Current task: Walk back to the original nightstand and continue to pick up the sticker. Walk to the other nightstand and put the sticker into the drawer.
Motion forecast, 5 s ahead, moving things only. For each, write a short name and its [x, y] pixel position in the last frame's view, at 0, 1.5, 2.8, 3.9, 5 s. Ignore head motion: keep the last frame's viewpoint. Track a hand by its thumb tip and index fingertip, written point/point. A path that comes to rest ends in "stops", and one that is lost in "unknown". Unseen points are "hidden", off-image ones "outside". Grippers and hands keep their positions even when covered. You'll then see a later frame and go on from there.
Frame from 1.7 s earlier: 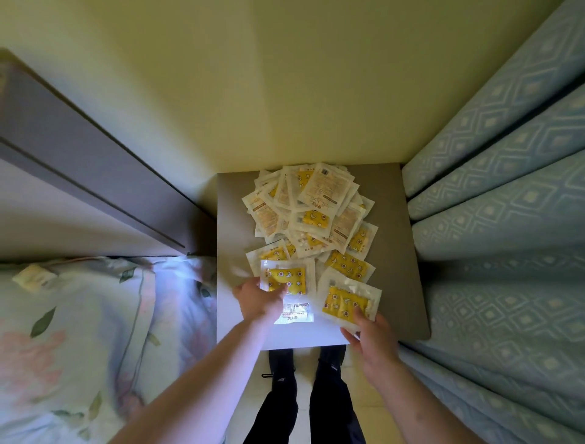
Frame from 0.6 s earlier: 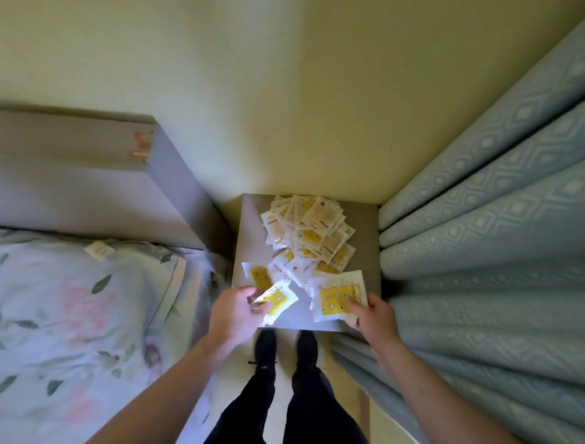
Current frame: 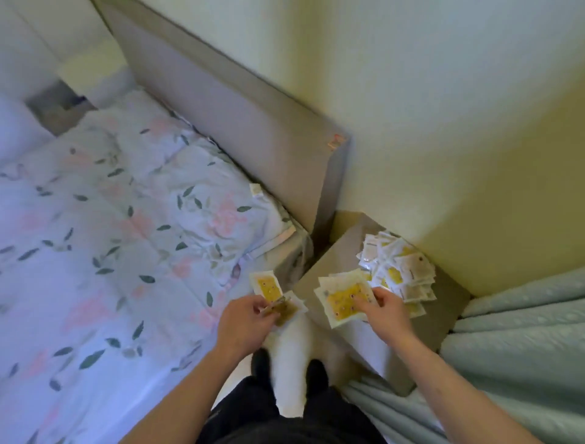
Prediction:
bunch of yellow sticker packets: [276, 298] hidden hidden outside outside
bunch of yellow sticker packets: [346, 298] outside hidden outside outside
right hand: [355, 298]/[356, 302] outside unknown

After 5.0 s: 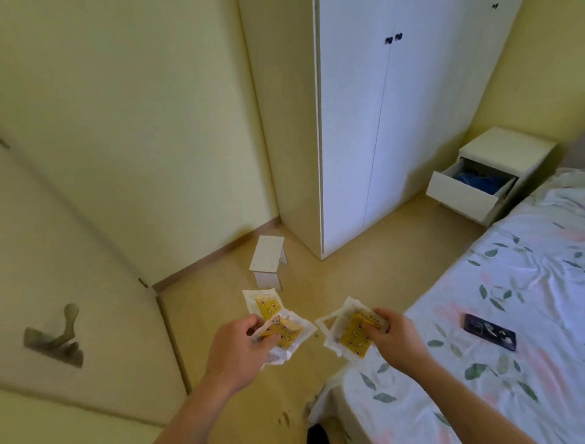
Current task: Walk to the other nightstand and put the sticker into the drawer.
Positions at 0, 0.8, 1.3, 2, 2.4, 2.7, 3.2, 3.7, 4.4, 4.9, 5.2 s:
bunch of yellow sticker packets: [278, 328] [289, 183] [377, 157] [428, 130] [448, 133] [466, 128] [472, 139] [464, 156] stops
bunch of yellow sticker packets: [354, 330] [328, 169] [409, 144] [467, 106] [494, 106] [514, 108] [506, 131] [479, 164] [477, 162] [474, 165] [470, 167]
left hand: [279, 336]/[272, 342] [287, 184]/[282, 184] [375, 155]/[370, 154] [426, 128]/[423, 127] [447, 129]/[443, 129] [465, 127]/[463, 126] [470, 139]/[470, 138] [462, 156]/[463, 156] stops
right hand: [366, 326]/[365, 329] [343, 186]/[340, 186] [421, 168]/[419, 168] [473, 132]/[473, 130] [501, 132]/[501, 132] [514, 135]/[513, 135] [506, 155]/[504, 154] [477, 182]/[475, 183] [475, 200]/[471, 201] [467, 187]/[474, 190] [464, 189]/[466, 189]

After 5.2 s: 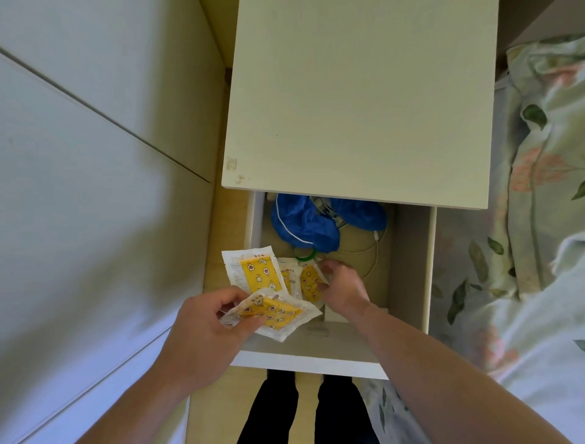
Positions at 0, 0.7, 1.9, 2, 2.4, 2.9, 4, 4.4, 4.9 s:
bunch of yellow sticker packets: [268, 300] [283, 323] [285, 319] [283, 316] [290, 290] [270, 292] [279, 288] stops
bunch of yellow sticker packets: [311, 282] [321, 285] [329, 275] [326, 274] [327, 290] stops
left hand: [263, 315]/[265, 306] [278, 342]/[278, 337] [277, 319]/[278, 303] [275, 317]/[276, 301] [287, 298]/[293, 293] [272, 307]/[267, 296] [294, 342]/[298, 332] outside unknown
right hand: [321, 285]/[320, 261] [350, 311]/[319, 277] [340, 271]/[338, 258] [340, 273]/[342, 257] [333, 305]/[321, 304] [340, 281]/[340, 275] [363, 306]/[372, 276] outside unknown

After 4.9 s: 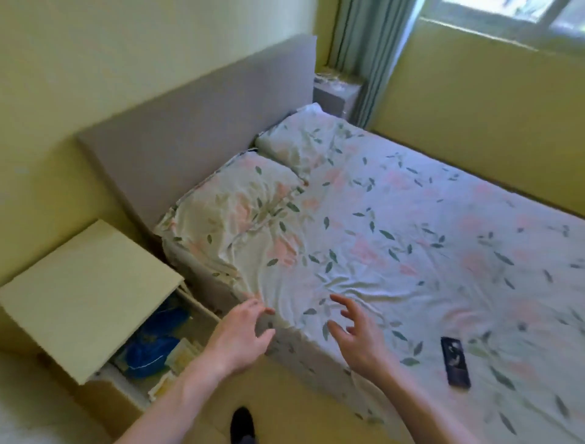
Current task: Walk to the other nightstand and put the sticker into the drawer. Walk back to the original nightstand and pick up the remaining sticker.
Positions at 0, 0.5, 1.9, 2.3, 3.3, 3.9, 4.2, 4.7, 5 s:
left hand: [280, 326]/[280, 308] outside outside outside outside outside outside outside [584, 44]/[581, 36]
right hand: [331, 321]/[331, 297] outside outside outside outside outside outside outside outside/[581, 28]

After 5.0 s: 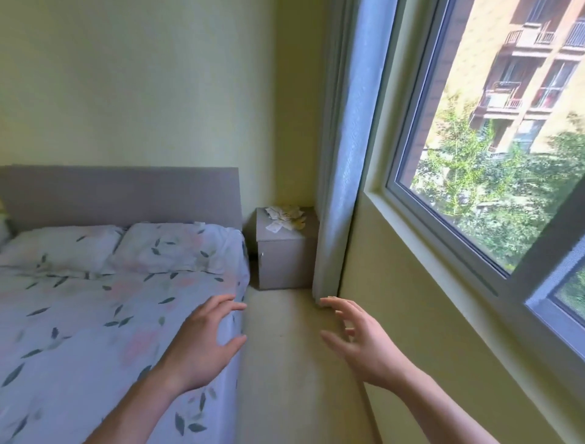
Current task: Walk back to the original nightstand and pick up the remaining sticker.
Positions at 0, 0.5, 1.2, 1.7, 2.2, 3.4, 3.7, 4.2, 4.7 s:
bunch of white-backed sticker packets: hidden hidden [274, 226] [274, 226] [274, 226] [286, 223] [290, 225] [280, 222] [281, 220]
bunch of yellow sticker packets: hidden hidden [297, 224] [297, 224] [297, 224] [302, 225] [305, 221] [301, 222] [305, 212]
left hand: [246, 332]/[248, 305] [287, 232]/[288, 221] [263, 191]/[262, 184] [277, 190]/[277, 187] [274, 213]/[271, 213] [284, 222]/[282, 223] [287, 222]/[284, 224] [278, 221]/[273, 220] [279, 217]/[275, 219]
right hand: [323, 332]/[321, 301] [328, 234]/[326, 219] [293, 190]/[292, 184] [299, 191]/[300, 190] [302, 210]/[304, 210] [306, 225]/[305, 224] [308, 219]/[308, 220] [301, 220]/[303, 221] [304, 206]/[304, 209]

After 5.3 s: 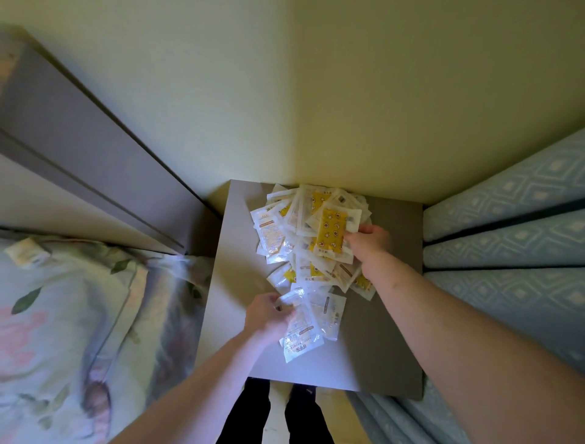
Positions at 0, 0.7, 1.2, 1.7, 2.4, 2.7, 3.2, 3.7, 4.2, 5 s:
bunch of white-backed sticker packets: [301, 325] [305, 274] [326, 239] [324, 239] [341, 238] [349, 239] [358, 241] [361, 249] [361, 268] outside
bunch of yellow sticker packets: [333, 232] [372, 265] [380, 268] [382, 274] [388, 278] [401, 284] [413, 289] [416, 296] [417, 308] outside
left hand: [293, 305]/[290, 304] [302, 264]/[299, 260] [319, 216]/[308, 214] [315, 218]/[310, 224] [334, 213]/[333, 217] [348, 213]/[348, 218] [363, 212]/[363, 217] [371, 228]/[377, 211] [368, 243]/[368, 244] outside
right hand: [342, 230]/[349, 227] [384, 265]/[377, 275] [396, 268]/[391, 276] [399, 275]/[392, 282] [402, 279]/[394, 284] [418, 284]/[407, 294] [429, 291]/[417, 297] [434, 298]/[425, 292] [435, 309]/[426, 304] outside

